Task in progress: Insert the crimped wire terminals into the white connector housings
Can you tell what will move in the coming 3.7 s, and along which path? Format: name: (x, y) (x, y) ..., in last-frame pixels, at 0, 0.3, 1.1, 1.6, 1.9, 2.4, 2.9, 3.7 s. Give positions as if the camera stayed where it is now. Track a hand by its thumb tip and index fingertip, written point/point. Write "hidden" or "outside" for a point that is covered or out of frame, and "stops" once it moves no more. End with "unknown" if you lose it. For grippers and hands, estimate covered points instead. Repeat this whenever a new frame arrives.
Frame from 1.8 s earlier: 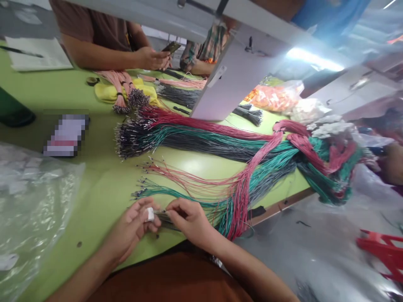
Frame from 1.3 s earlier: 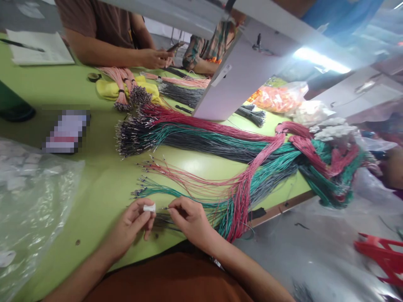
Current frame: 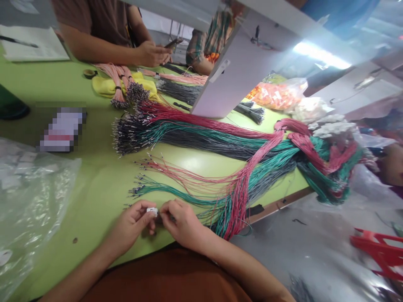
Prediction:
gray crimped wire: (161, 213) (179, 221) (178, 220) hidden hidden hidden hidden hidden
green crimped wire: hidden (172, 192) (176, 195) (166, 198) (164, 206) (159, 208) (179, 214) hidden
red crimped wire: hidden hidden hidden hidden hidden hidden (177, 175) (169, 196)
left hand: (155, 210)/(155, 208) (153, 207)/(154, 205) (153, 207)/(156, 203) stops
right hand: (163, 214)/(161, 217) (170, 195)/(167, 198) (177, 196)/(174, 199) (170, 197)/(168, 201) (168, 204)/(166, 209) (160, 207)/(158, 211) (178, 175)/(177, 180) (170, 196)/(166, 199)

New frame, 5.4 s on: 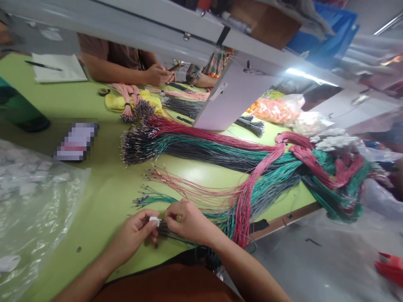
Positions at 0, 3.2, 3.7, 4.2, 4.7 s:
handful of white connector housings: hidden (69, 244) (143, 252) (140, 251) (139, 240)
gray crimped wire: hidden hidden (175, 233) (159, 253) (166, 224)
left hand: (157, 220)/(158, 217) (98, 216)/(106, 211) (158, 243)/(162, 228) (153, 230)/(154, 234) (151, 218)/(151, 217)
right hand: (171, 218)/(168, 225) (177, 231)/(177, 231) (177, 229)/(175, 233) (164, 246)/(165, 248) (170, 222)/(167, 227)

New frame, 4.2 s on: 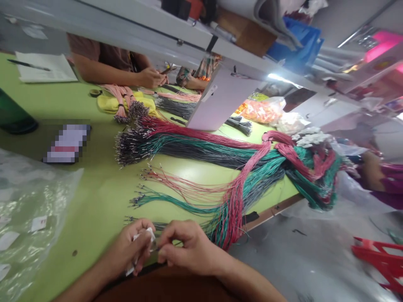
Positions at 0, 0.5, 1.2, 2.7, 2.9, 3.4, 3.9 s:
handful of white connector housings: (140, 248) (139, 238) stops
gray crimped wire: (160, 247) (165, 220) (158, 223) hidden hidden hidden hidden
green crimped wire: hidden hidden hidden (165, 212) (164, 216) (162, 220) (159, 222)
left hand: (153, 228)/(153, 232) (150, 216)/(150, 216) (153, 220)/(151, 220) (149, 218)/(151, 217) (149, 216)/(150, 215) (150, 217)/(150, 217) (151, 219)/(150, 219)
right hand: (165, 241)/(165, 242) (169, 218)/(166, 223) (160, 225)/(158, 231) (167, 211)/(164, 216) (168, 213)/(164, 219) (166, 219)/(163, 226) (161, 221)/(158, 228)

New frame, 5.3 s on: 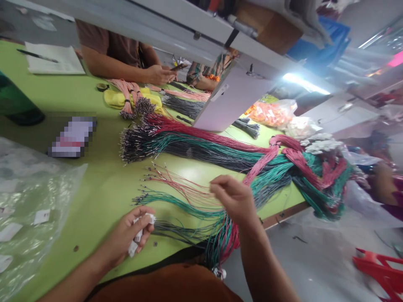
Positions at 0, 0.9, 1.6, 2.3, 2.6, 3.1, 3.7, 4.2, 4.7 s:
handful of white connector housings: (139, 234) (137, 236) (138, 235) (125, 224) (123, 223) (134, 236) (135, 235) (136, 235) (138, 240)
red crimped wire: (211, 186) (165, 216) (160, 219) hidden hidden hidden hidden hidden hidden
gray crimped wire: hidden hidden hidden hidden (170, 230) (173, 242) (166, 216) (163, 219) (158, 221)
left hand: (152, 215)/(152, 213) (151, 215)/(152, 214) (150, 213)/(153, 213) (133, 203)/(136, 204) (130, 200)/(134, 202) (147, 216)/(145, 208) (149, 214)/(150, 211) (150, 214)/(151, 211) (154, 219)/(154, 217)
right hand: (209, 186)/(208, 189) (168, 215)/(166, 220) (166, 217)/(165, 222) (176, 223)/(174, 229) (174, 221)/(172, 227) (176, 236)/(176, 240) (168, 216)/(165, 221) (168, 218)/(164, 225) (160, 222)/(158, 229)

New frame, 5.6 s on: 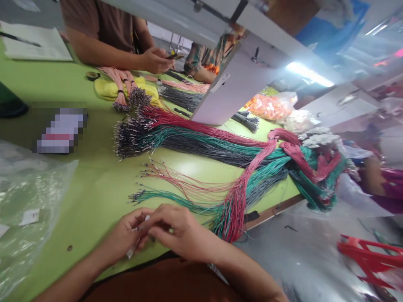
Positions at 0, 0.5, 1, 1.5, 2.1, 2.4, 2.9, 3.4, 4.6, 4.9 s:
handful of white connector housings: (135, 240) (135, 235) (135, 234) (135, 238) (135, 234) (136, 232) (135, 233) (135, 235) (127, 238) (122, 243)
green crimped wire: (150, 225) (164, 212) (162, 213) (157, 218) (178, 227) (177, 225) hidden hidden hidden hidden
red crimped wire: hidden hidden hidden hidden (184, 180) (197, 178) (164, 209) (163, 215) hidden hidden
left hand: (155, 221)/(157, 216) (149, 213)/(152, 210) (150, 212)/(150, 209) (151, 215)/(152, 213) (150, 212)/(150, 209) (149, 209)/(151, 207) (150, 212)/(152, 209) (151, 213)/(152, 210) (143, 210)/(145, 209) (140, 215)/(140, 214)
right hand: (158, 224)/(153, 226) (168, 211)/(166, 216) (168, 213)/(166, 219) (160, 217)/(159, 223) (186, 177)/(185, 182) (198, 176)/(196, 179) (166, 207)/(164, 212) (167, 213)/(164, 220) (186, 233)/(187, 239) (181, 224)/(178, 229)

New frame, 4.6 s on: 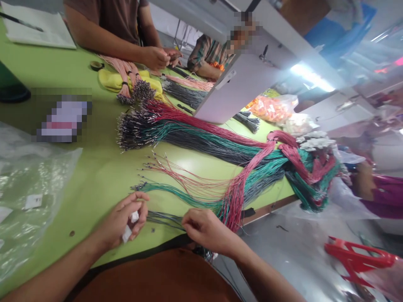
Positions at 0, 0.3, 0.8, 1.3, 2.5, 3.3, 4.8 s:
handful of white connector housings: (130, 226) (125, 231) (131, 229) (133, 230) stops
gray crimped wire: hidden (176, 221) (157, 249) (164, 210) (159, 211) (178, 218) hidden
green crimped wire: hidden hidden hidden hidden hidden (191, 191) (160, 208)
left hand: (145, 201)/(147, 200) (142, 205)/(142, 204) (143, 210)/(146, 206) (149, 204)/(151, 206) (152, 207)/(153, 207) (154, 205)/(152, 189) (153, 207)/(153, 207)
right hand: (186, 224)/(187, 230) (181, 217)/(178, 221) (165, 237)/(164, 240) (168, 210)/(164, 212) (163, 206)/(160, 211) (194, 192)/(193, 197) (163, 210)/(159, 216)

